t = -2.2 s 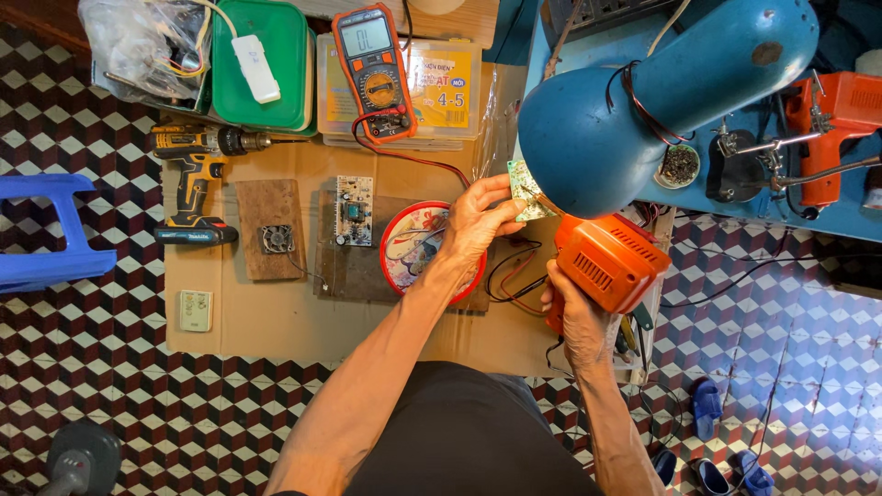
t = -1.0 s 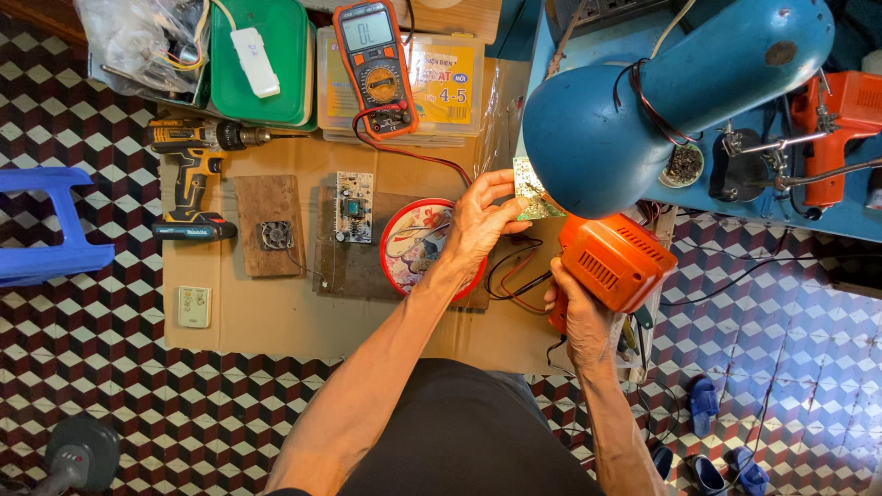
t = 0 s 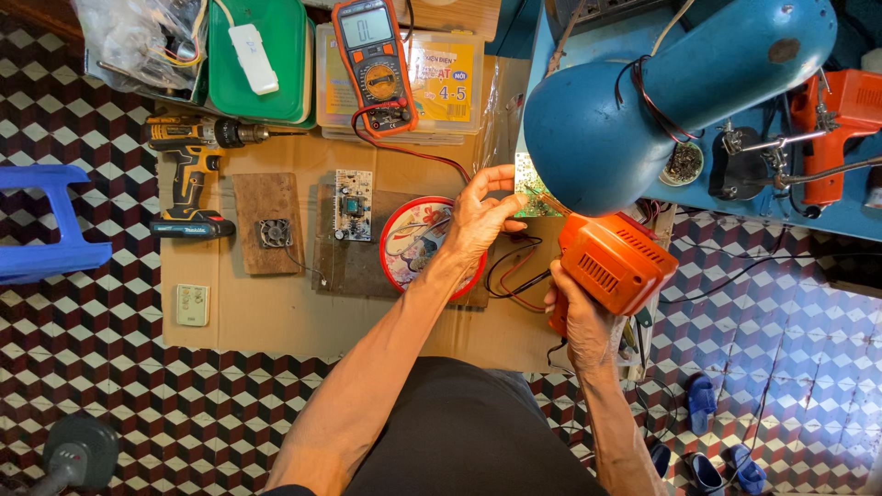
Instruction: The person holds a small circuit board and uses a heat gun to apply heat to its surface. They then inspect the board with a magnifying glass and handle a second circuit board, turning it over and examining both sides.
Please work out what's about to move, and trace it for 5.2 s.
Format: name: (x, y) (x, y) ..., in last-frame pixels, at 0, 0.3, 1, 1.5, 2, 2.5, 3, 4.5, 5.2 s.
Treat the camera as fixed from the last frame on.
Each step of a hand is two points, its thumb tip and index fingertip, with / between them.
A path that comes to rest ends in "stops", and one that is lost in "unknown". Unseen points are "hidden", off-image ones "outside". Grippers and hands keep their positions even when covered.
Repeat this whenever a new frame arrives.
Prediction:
green circuit board: (535, 189) (534, 188) (535, 192) (536, 193) (537, 193) (537, 197) (492, 225) (458, 239) (464, 243)
orange soldering gun: (613, 262) (614, 261) (617, 261) (618, 264) (618, 264) (623, 272) (608, 299) (550, 305) (559, 308)
left hand: (524, 198)/(517, 172) (524, 198)/(517, 171) (524, 200)/(516, 173) (525, 202)/(515, 174) (525, 202)/(518, 173) (527, 209)/(520, 177) (492, 247)/(494, 209) (428, 257)/(438, 246) (436, 257)/(447, 246)
right hand: (558, 267)/(566, 258) (558, 266)/(565, 256) (560, 265)/(565, 258) (562, 270)/(569, 260) (562, 271)/(568, 261) (563, 275)/(565, 271) (550, 311)/(552, 289) (500, 323)/(504, 311) (510, 325)/(511, 308)

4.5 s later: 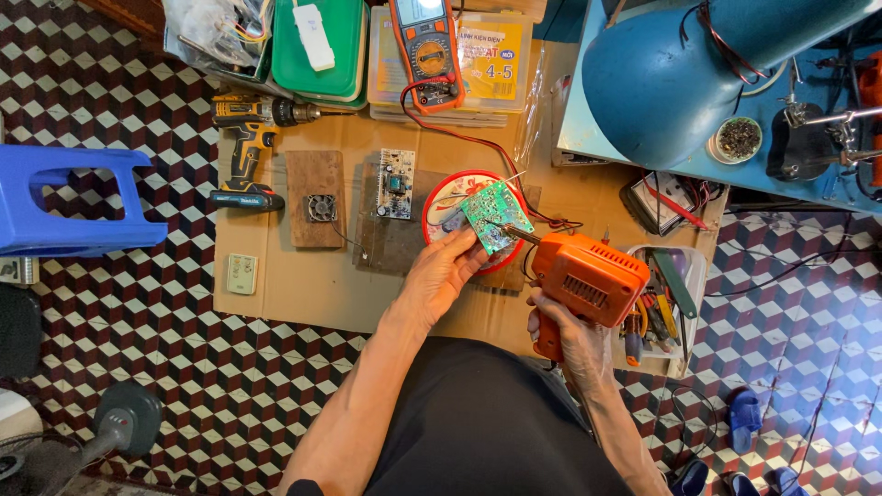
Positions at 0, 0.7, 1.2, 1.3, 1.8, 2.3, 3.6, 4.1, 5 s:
orange soldering gun: (588, 278) (598, 282) (596, 288) (597, 289) (599, 292) (796, 245) (598, 297) (569, 289) (570, 290)
right hand: (537, 294)/(541, 285) (547, 296)/(548, 283) (545, 302)/(548, 291) (545, 303)/(548, 292) (546, 305)/(546, 298) (735, 229)/(744, 228) (545, 307)/(547, 304) (520, 311)/(522, 299) (518, 309)/(528, 291)

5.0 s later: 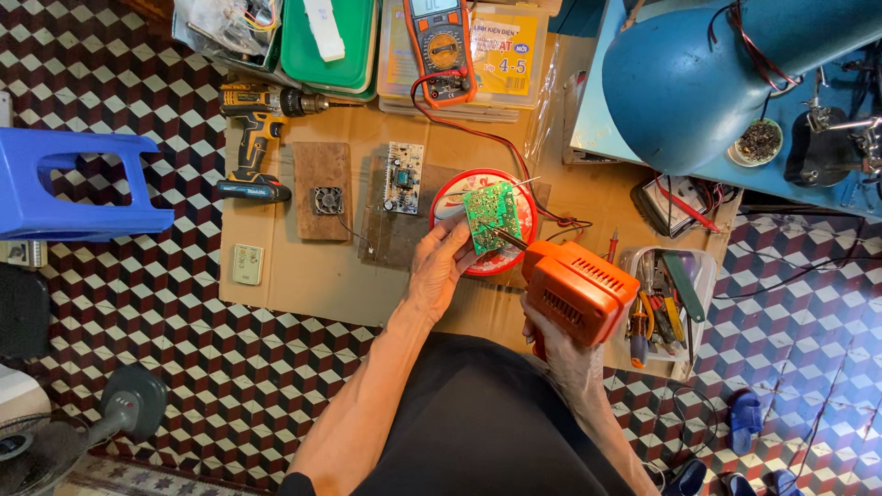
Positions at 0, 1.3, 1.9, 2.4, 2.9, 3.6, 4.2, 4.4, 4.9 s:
green circuit board: (493, 218) (495, 217) (495, 218) (495, 216) (496, 217) (490, 213) (503, 219) (503, 216) (554, 226)
orange soldering gun: (577, 291) (582, 287) (582, 288) (582, 291) (582, 289) (588, 284) (602, 285) (601, 285) (654, 287)
left hand: (464, 224)/(472, 212) (463, 224)/(476, 212) (464, 223)/(480, 213) (465, 223)/(481, 214) (464, 226)/(475, 216) (468, 220)/(471, 216) (490, 218)/(488, 219) (488, 219)/(483, 216) (536, 239)/(529, 229)
right hand: (524, 309)/(534, 290) (529, 302)/(533, 289) (528, 298)/(529, 292) (529, 304)/(531, 296) (528, 301)/(529, 294) (533, 297)/(533, 291) (552, 296)/(553, 287) (551, 296)/(550, 286) (594, 279)/(598, 265)

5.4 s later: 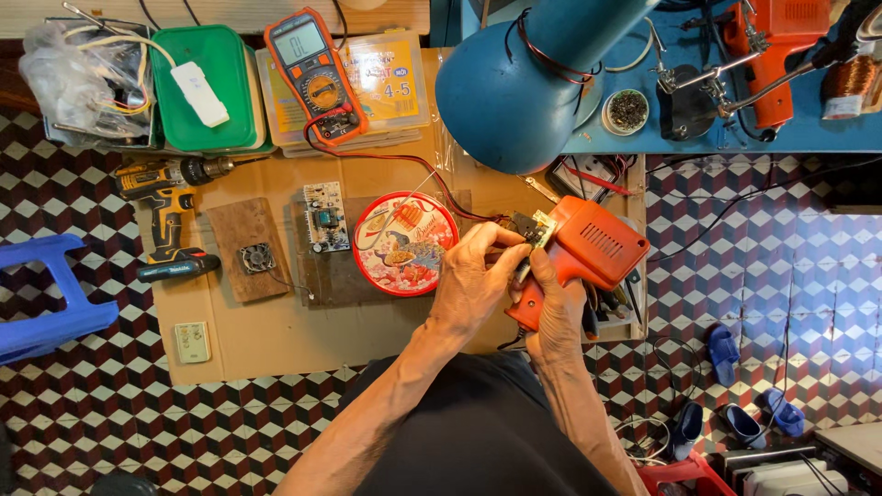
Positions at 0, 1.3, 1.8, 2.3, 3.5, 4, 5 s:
green circuit board: (537, 240) (525, 230) (432, 207) (433, 210) (424, 217) (418, 250) (381, 261)
orange soldering gun: (595, 244) (589, 235) (585, 291) (545, 288) (531, 286) (622, 285) (628, 262)
left hand: (523, 248)/(517, 244) (509, 247)/(508, 240) (410, 223)/(424, 198) (410, 225)/(423, 199) (404, 235)/(414, 207) (392, 258)/(405, 233) (331, 237)/(319, 230)
right hand: (537, 256)/(533, 250) (522, 250)/(525, 237) (517, 303)/(518, 288) (491, 314)/(497, 295) (479, 312)/(486, 292) (613, 307)/(649, 308) (615, 287)/(657, 277)

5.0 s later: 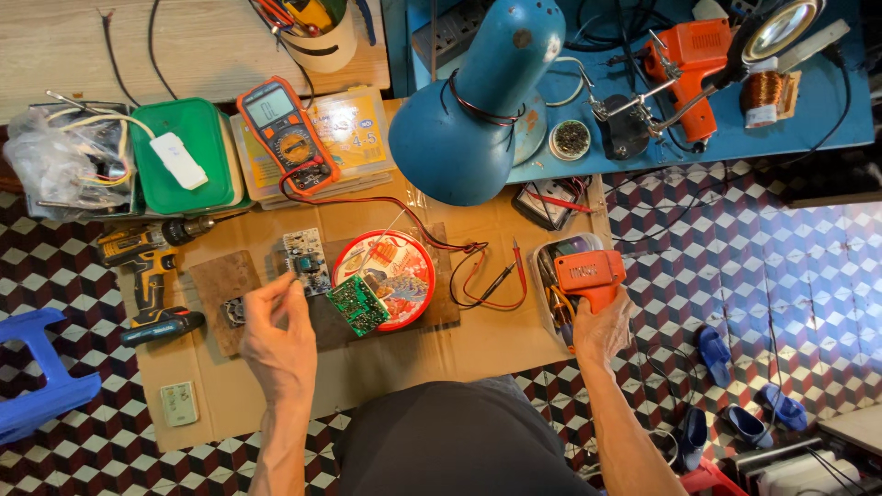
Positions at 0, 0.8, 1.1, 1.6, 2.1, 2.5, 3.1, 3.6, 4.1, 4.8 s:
green circuit board: (357, 304) (357, 304) (357, 304) (357, 304) (357, 304) (357, 304) (357, 304) (357, 304) (349, 316) (338, 193)
tiny black electronic component: (296, 276) (419, 233) (438, 237) (447, 231) (444, 232) (443, 233) (442, 248) (431, 272) (454, 301) (481, 334)
left hand: (297, 289)/(286, 284) (402, 241)/(410, 233) (419, 244)/(425, 235) (430, 243)/(439, 232) (429, 239)/(443, 226) (428, 238)/(444, 225) (429, 245)/(440, 232) (362, 315)/(378, 291) (358, 351)/(304, 308) (356, 218)/(302, 154)
right hand: (581, 298)/(618, 284) (542, 273)/(549, 258) (457, 243)/(452, 228) (459, 239)/(458, 230) (456, 244)/(457, 232) (455, 246)/(455, 230) (443, 258)/(445, 241) (439, 279)/(438, 266) (453, 177)/(461, 172) (484, 342)/(486, 333)

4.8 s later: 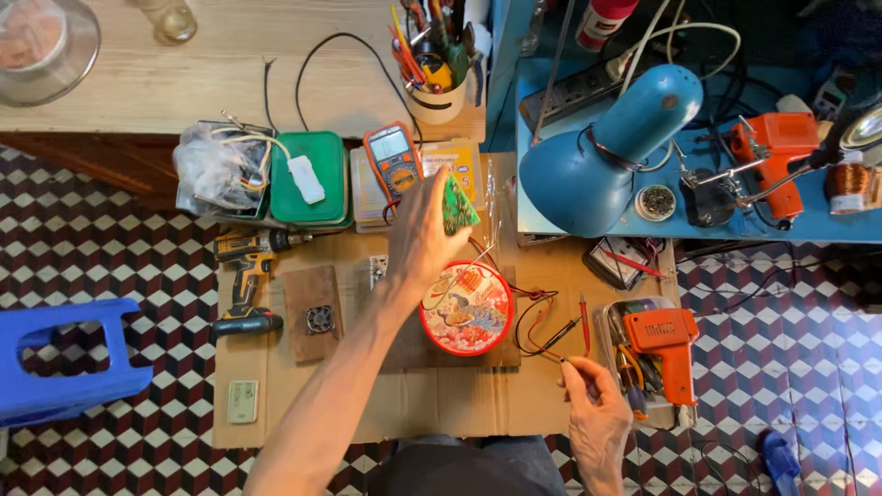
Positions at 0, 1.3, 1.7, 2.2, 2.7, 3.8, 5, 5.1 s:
green circuit board: (458, 205) (430, 168) stops
white circuit board with teal transformer: (378, 270) (378, 270) (378, 270) (376, 278) (371, 271) (500, 274) (497, 266) (497, 267)
tiny black electronic component: (565, 360) (437, 398) (426, 359) (453, 313) hidden hidden hidden hidden
left hand: (469, 230)/(445, 166) (423, 413)/(436, 406) (416, 366)/(431, 359) (383, 292)/(342, 269) (377, 276)/(353, 263) (480, 261)/(498, 249) (480, 251)/(494, 240) (478, 249)/(495, 241)
right hand: (568, 368)/(570, 360) (453, 404)/(445, 395) (436, 372)/(431, 357) (455, 319)/(458, 308) (434, 329)/(445, 312) (537, 279)/(529, 269) (538, 251)/(523, 253) (536, 251)/(522, 254)

